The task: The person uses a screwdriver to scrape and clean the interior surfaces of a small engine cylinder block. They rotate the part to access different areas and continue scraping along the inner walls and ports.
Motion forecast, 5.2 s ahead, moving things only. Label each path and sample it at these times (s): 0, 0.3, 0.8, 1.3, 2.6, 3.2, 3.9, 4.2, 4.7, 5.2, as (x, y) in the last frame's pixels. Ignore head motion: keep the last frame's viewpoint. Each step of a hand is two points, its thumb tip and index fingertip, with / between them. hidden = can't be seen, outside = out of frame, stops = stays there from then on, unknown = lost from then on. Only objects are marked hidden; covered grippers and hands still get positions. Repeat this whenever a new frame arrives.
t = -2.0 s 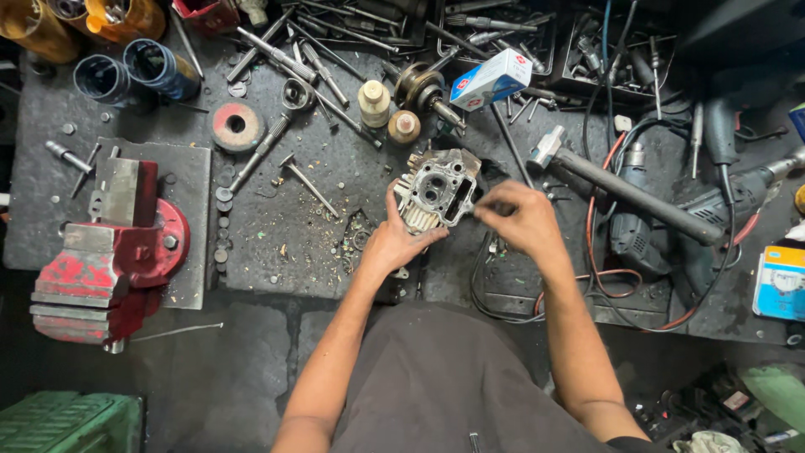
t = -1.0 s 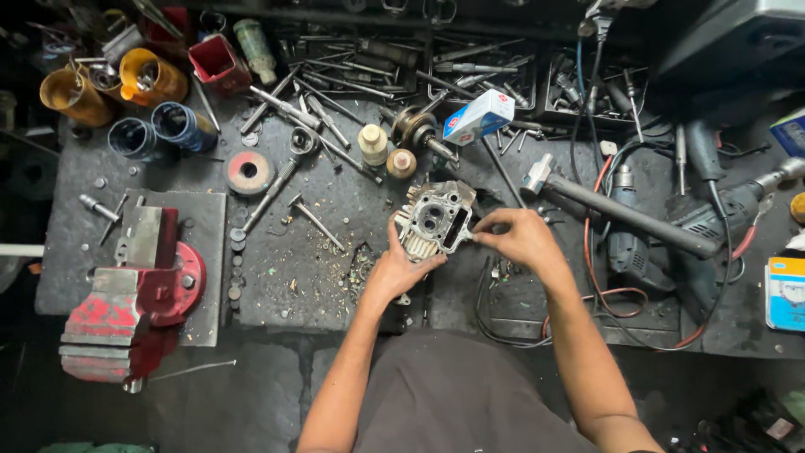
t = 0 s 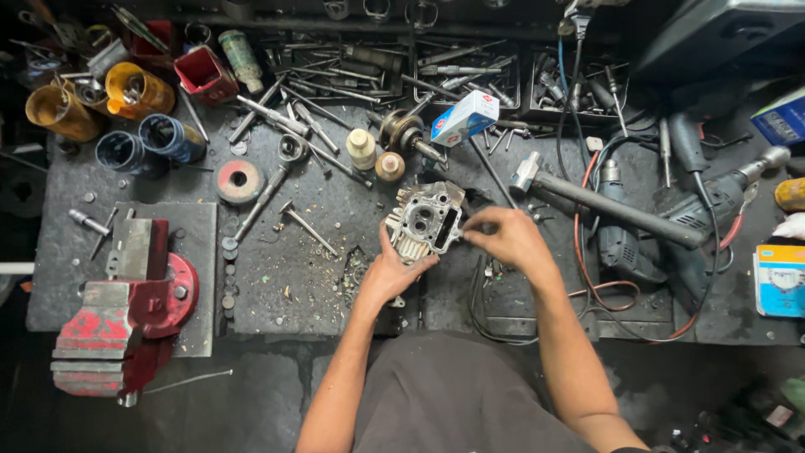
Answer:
small metal scraping tool: (469, 232) (472, 223) (468, 232) (472, 220) (465, 234) (463, 236) (457, 248) (455, 247) (469, 241) (465, 245)
right hand: (470, 232)/(470, 222) (467, 235)/(467, 225) (467, 237)/(467, 226) (466, 232)/(468, 222) (464, 231)/(465, 220) (460, 246)/(458, 235) (456, 248)/(456, 237) (458, 247)/(460, 237) (464, 247)/(468, 239) (463, 251)/(465, 243)

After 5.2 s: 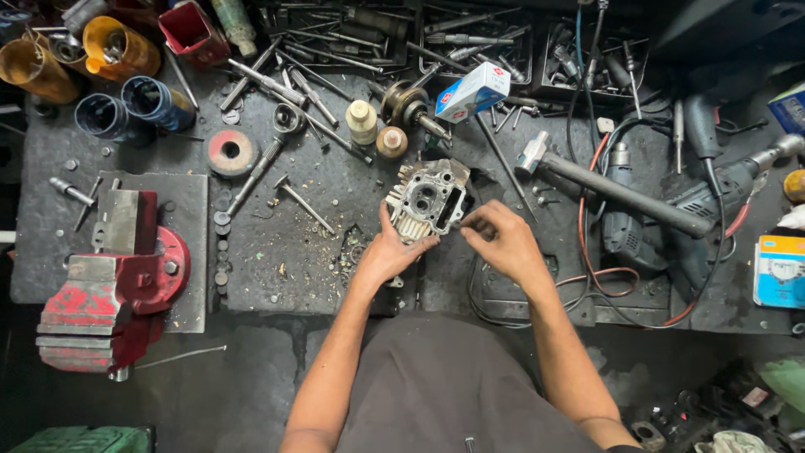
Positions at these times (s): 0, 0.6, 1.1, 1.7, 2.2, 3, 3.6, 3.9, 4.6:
small metal scraping tool: (468, 226) (469, 219) (471, 221) (473, 219) (462, 216) (462, 201) (453, 226) (447, 234) (447, 226)
right hand: (466, 232)/(469, 224) (467, 226)/(468, 216) (471, 225)/(471, 214) (471, 224)/(471, 213) (457, 223)/(458, 213) (458, 214)/(456, 202) (457, 219)/(453, 206) (455, 229)/(449, 217) (447, 237)/(444, 227)

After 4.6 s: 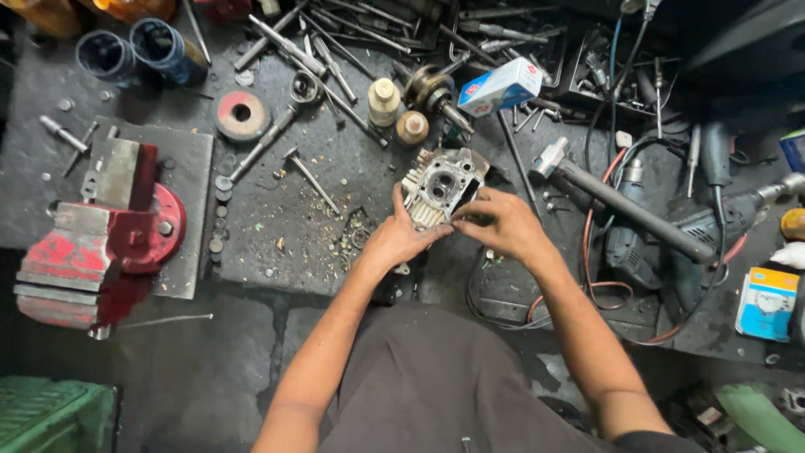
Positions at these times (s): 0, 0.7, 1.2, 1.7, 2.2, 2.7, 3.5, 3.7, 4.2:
small metal scraping tool: (459, 219) (473, 204) (484, 189) (466, 191) (479, 175) (471, 195) (477, 183) (472, 183) (472, 192)
left hand: (445, 229)/(390, 182) (445, 230)/(389, 182) (447, 231)/(396, 195) stops
right hand: (458, 231)/(456, 220) (474, 204)/(471, 193) (475, 200)/(474, 189) (463, 209)/(463, 197) (471, 194)/(470, 182) (471, 201)/(470, 191) (473, 197)/(472, 185) stops

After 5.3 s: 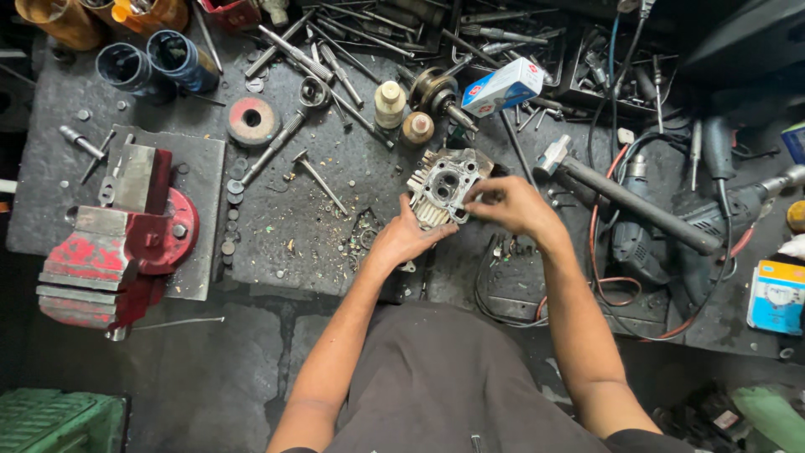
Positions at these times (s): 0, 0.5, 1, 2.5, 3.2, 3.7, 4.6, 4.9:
silver finned engine cylinder head: (447, 187) (444, 187) (433, 231) (453, 230) (450, 234) (443, 225) (439, 225) (438, 221)
small metal scraping tool: (472, 204) (488, 176) (496, 192) (487, 253) (478, 281) (481, 277) (478, 285) (481, 288)
left hand: (454, 230)/(402, 194) (450, 228)/(402, 193) (401, 261)/(405, 204) (466, 275)/(459, 217) (464, 277)/(448, 259) (475, 275)/(461, 225) (471, 275)/(457, 219) (474, 275)/(470, 213)
right hand: (470, 196)/(473, 185) (476, 185)/(480, 176) (496, 201)/(498, 192) (489, 263)/(493, 247) (480, 295)/(477, 275) (474, 286)/(481, 272) (471, 288)/(481, 281) (472, 290)/(481, 286)

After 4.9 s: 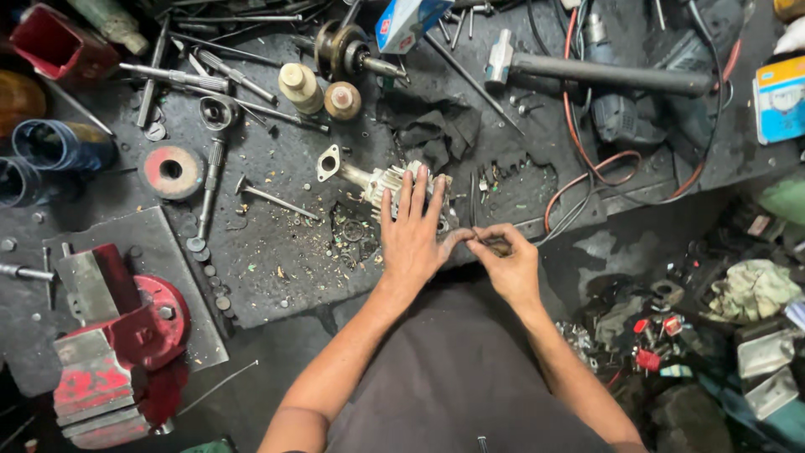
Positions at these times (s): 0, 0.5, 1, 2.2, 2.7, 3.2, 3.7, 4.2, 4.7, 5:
small metal scraping tool: (481, 239) (478, 245) (480, 245) (464, 207) (462, 206) (456, 206) (461, 202) (460, 199) (459, 204) (464, 201)
left hand: (468, 234)/(439, 177) (468, 239)/(440, 179) (467, 241)/(439, 181) (464, 219)/(406, 202) (458, 215)/(414, 212) (455, 210)/(413, 212) (455, 203)/(415, 209) (453, 203)/(413, 213) (456, 214)/(416, 211) (454, 206)/(414, 212)
right hand: (472, 245)/(480, 238) (470, 253)/(478, 246) (473, 252)/(479, 241) (473, 221)/(468, 205) (467, 221)/(465, 209) (464, 216)/(465, 204) (465, 213)/(468, 201) (464, 209)/(465, 197) (463, 221)/(462, 202) (459, 214)/(459, 200)

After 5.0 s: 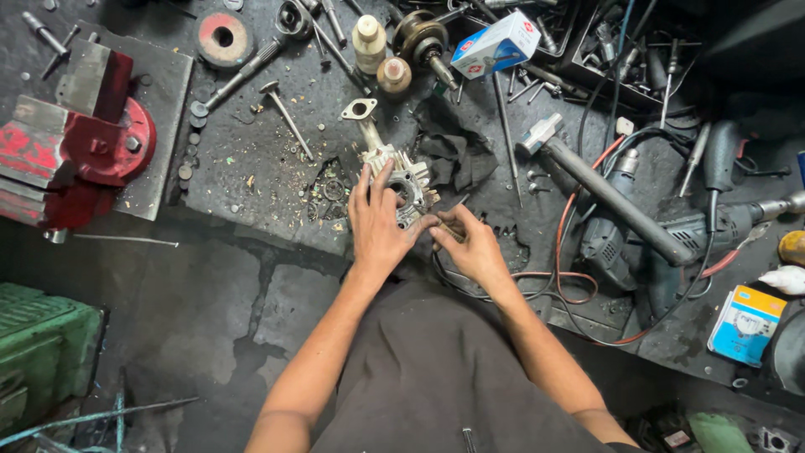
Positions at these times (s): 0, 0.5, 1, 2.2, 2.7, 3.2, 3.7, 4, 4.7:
right hand: (431, 231)/(439, 221) (427, 235)/(435, 231) (426, 234)/(434, 233) (426, 234)/(435, 232) (423, 233)/(434, 228) (420, 239)/(433, 242) (420, 237)/(435, 238) (427, 238)/(443, 236) (432, 234)/(449, 233)

